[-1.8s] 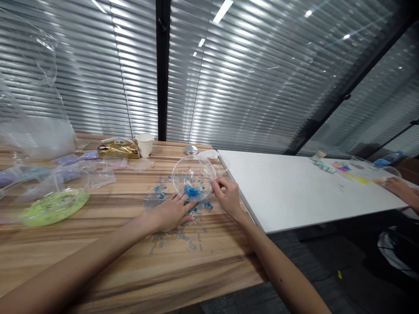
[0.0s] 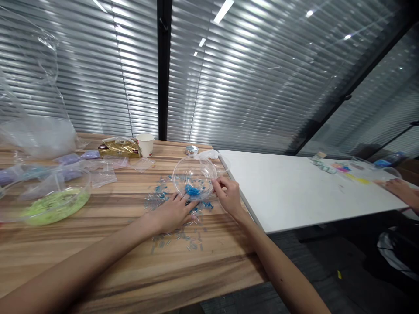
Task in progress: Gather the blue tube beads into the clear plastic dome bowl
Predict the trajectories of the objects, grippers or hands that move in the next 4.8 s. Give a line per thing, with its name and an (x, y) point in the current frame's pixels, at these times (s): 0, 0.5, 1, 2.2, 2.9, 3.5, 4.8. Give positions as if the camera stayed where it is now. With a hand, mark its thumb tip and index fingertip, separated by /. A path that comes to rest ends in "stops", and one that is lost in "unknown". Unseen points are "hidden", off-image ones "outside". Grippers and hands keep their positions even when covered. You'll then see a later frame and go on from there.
clear plastic dome bowl: (194, 178) (194, 178) (195, 178) (199, 170) (200, 170) (194, 176) (205, 170)
right hand: (214, 180)/(216, 192) (213, 179)/(216, 192) (213, 179)/(217, 192) (221, 176)/(220, 190) (222, 177)/(220, 191) (217, 180)/(217, 194) (225, 174)/(224, 188)

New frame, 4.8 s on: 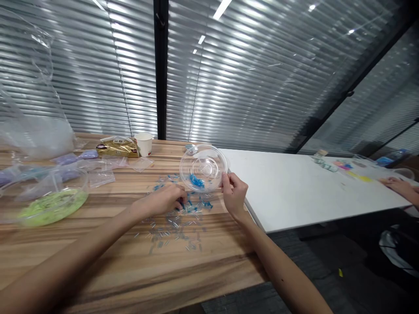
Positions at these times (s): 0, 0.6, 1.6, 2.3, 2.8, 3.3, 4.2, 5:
clear plastic dome bowl: (204, 168) (199, 172) (204, 169) (194, 179) (194, 180) (202, 172) (198, 174) (199, 174)
left hand: (179, 205)/(183, 207) (179, 202)/(181, 208) (192, 187)/(186, 189) (191, 184)/(192, 182) (192, 180)/(194, 180) (180, 201)/(181, 202) (177, 205)/(182, 207) (177, 203)/(180, 207)
right hand: (224, 173)/(222, 187) (220, 175)/(220, 189) (224, 172)/(222, 186) (214, 179)/(215, 193) (214, 180)/(216, 193) (222, 175)/(221, 189) (220, 175)/(220, 189) (218, 175)/(220, 190)

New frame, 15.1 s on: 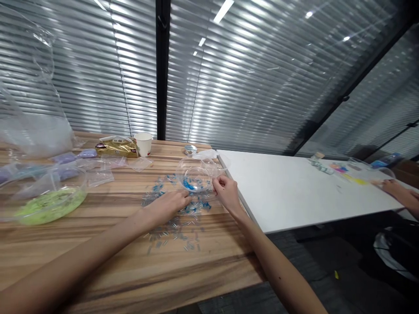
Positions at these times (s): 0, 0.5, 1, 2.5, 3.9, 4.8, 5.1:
right hand: (215, 180)/(215, 189) (212, 181)/(215, 189) (209, 181)/(213, 190) (207, 181)/(211, 192) stops

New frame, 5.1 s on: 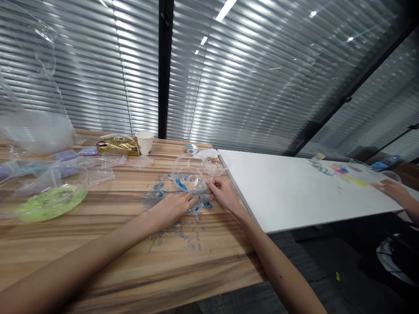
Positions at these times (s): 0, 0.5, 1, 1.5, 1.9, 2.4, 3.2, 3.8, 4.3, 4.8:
left hand: (180, 206)/(192, 208) (181, 206)/(191, 208) (181, 206)/(192, 207) (182, 206)/(192, 207) (182, 206)/(189, 210) (180, 204)/(188, 209) (187, 207)/(193, 215) (164, 200)/(176, 204) (155, 196)/(161, 197) (164, 200)/(168, 202)

